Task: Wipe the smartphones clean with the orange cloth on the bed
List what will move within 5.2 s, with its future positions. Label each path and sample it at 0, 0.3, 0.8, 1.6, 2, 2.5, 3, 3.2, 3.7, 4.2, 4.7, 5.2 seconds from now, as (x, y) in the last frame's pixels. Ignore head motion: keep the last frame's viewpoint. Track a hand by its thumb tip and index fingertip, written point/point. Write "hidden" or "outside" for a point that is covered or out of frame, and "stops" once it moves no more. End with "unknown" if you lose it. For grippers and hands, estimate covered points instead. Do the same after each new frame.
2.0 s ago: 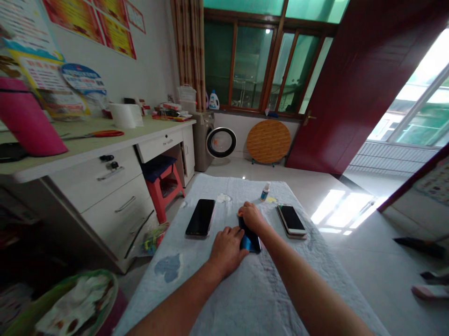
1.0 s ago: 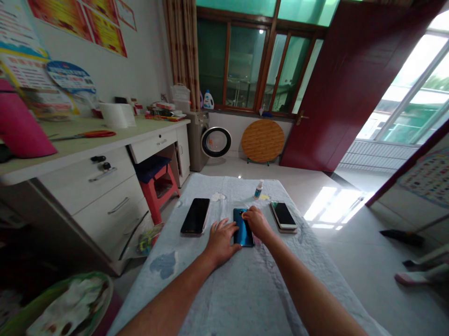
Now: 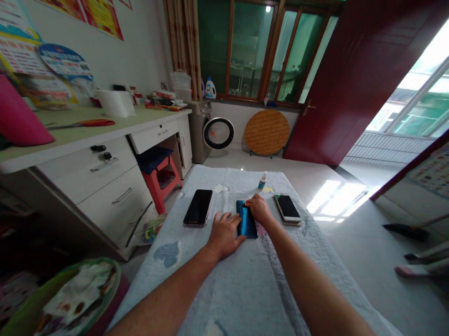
orange cloth: (244, 214) (247, 215) (248, 215) (256, 226) (256, 237) (248, 238) (246, 237) (254, 237) (251, 234) (253, 234) (256, 235) (247, 219)
left hand: (246, 237)/(244, 220) (245, 237)/(244, 219) (246, 237)/(244, 219) (245, 237)/(244, 220) (246, 236)/(243, 219) (240, 228)/(243, 219) stops
right hand: (248, 203)/(245, 208) (249, 214)/(247, 221) (251, 214)/(247, 219) (257, 227)/(254, 228) (260, 239)/(254, 241) (248, 235)/(245, 239) (247, 236)/(244, 239) (255, 237)/(252, 240) (253, 237)/(248, 242) (241, 235)/(238, 239) (258, 234)/(254, 237) (249, 219)/(245, 224)

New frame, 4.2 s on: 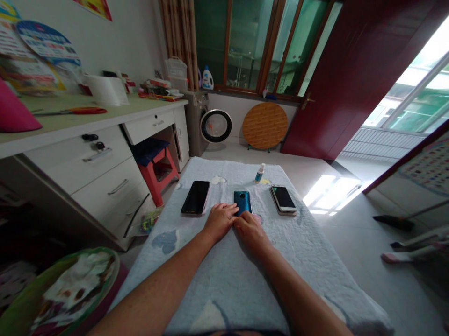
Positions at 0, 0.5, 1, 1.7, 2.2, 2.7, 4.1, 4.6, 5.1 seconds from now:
orange cloth: (250, 223) (253, 224) (244, 210) (251, 217) (246, 218) (243, 196) hidden hidden (248, 214)
left hand: (238, 217)/(240, 209) (238, 218)/(240, 210) (238, 218)/(241, 210) (242, 226)/(240, 209) stops
right hand: (238, 224)/(235, 228) (255, 223)/(251, 226) (246, 209)/(242, 214) (253, 219)/(249, 219) (248, 219)/(245, 225) (246, 196)/(243, 201) (233, 191)/(232, 194) (249, 192)/(248, 195) (249, 213)/(248, 220)

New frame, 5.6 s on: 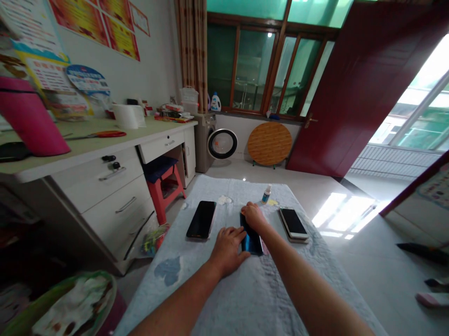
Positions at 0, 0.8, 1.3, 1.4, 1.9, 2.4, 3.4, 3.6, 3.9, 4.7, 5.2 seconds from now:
orange cloth: hidden hidden hidden hidden hidden hidden (257, 219) (252, 211) hidden hidden hidden
left hand: (250, 254)/(249, 234) (245, 252)/(235, 216) (246, 253)/(246, 233) (248, 254)/(247, 233) (248, 254)/(248, 231) (249, 254)/(247, 231) (248, 254)/(247, 231) (248, 254)/(247, 231) (247, 253)/(247, 231) stops
right hand: (245, 211)/(243, 215) (239, 239)/(239, 242) (244, 244)/(240, 250) (245, 238)/(241, 243) (245, 214)/(242, 218) (256, 214)/(255, 220) (258, 218)/(255, 222) (253, 212)/(250, 215) (244, 211)/(242, 213) (242, 251)/(235, 254) (250, 253)/(245, 258)

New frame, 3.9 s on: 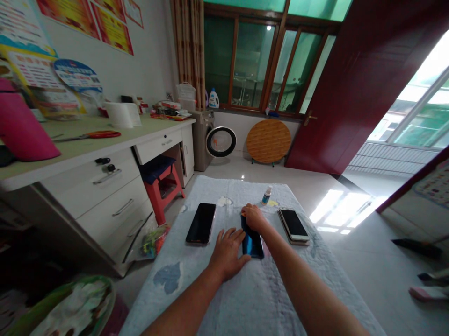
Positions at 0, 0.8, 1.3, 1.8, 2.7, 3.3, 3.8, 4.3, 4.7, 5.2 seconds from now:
orange cloth: hidden hidden hidden (255, 242) (252, 235) (279, 240) (279, 246) (288, 254) stops
left hand: (248, 257)/(248, 234) (244, 257)/(248, 236) (244, 257)/(249, 237) (251, 257)/(250, 237) (249, 257)/(250, 235) (248, 257)/(248, 238) (249, 253)/(243, 235) (250, 256)/(249, 242) (247, 256)/(249, 237) (239, 253)/(245, 229)
right hand: (244, 213)/(242, 215) (243, 256)/(236, 259) (251, 257)/(247, 262) (253, 242)/(249, 247) (249, 237)/(247, 243) (277, 239)/(272, 237) (266, 237)/(265, 240) (255, 245)/(255, 243) (253, 239)/(254, 224) (245, 245)/(242, 233)

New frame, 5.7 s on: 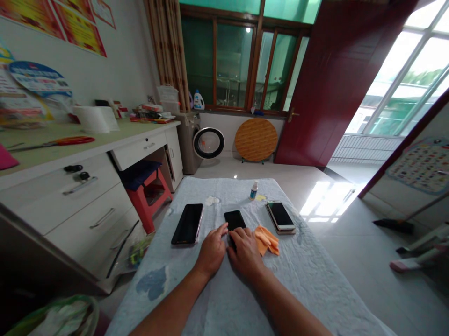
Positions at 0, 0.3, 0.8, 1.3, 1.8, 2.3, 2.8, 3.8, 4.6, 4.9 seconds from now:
blue smartphone: (236, 227) (237, 228) (238, 225) (283, 208) (279, 211) stops
right hand: (230, 246)/(227, 238) (228, 245)/(235, 224) (238, 239)/(240, 221) (281, 217)/(289, 207) (276, 219)/(285, 208) (278, 222)/(287, 208) (278, 222)/(287, 209) (278, 221)/(287, 212) (275, 224)/(287, 213) (276, 224)/(287, 210)

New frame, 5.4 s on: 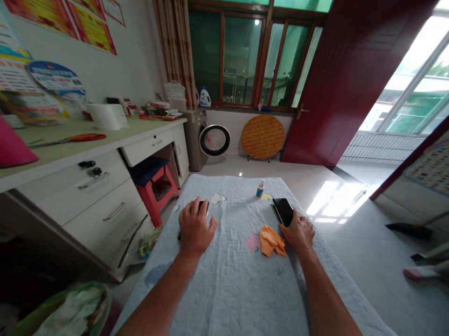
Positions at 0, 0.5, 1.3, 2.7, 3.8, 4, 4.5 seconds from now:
orange cloth: (272, 242) (272, 242) (272, 242) (264, 240) (249, 230) stops
black smartphone: (194, 218) (195, 219) (214, 216) (234, 237) (245, 235) stops
left hand: (211, 217)/(207, 202) (204, 221)/(193, 208) (220, 222)/(214, 204) (238, 262)/(233, 229) (242, 259)/(242, 232) stops
right hand: (283, 224)/(295, 210) (284, 223)/(294, 209) (283, 219)/(296, 213) (266, 241)/(264, 234) (249, 233)/(247, 230) (250, 234)/(247, 236) (249, 234)/(244, 237)

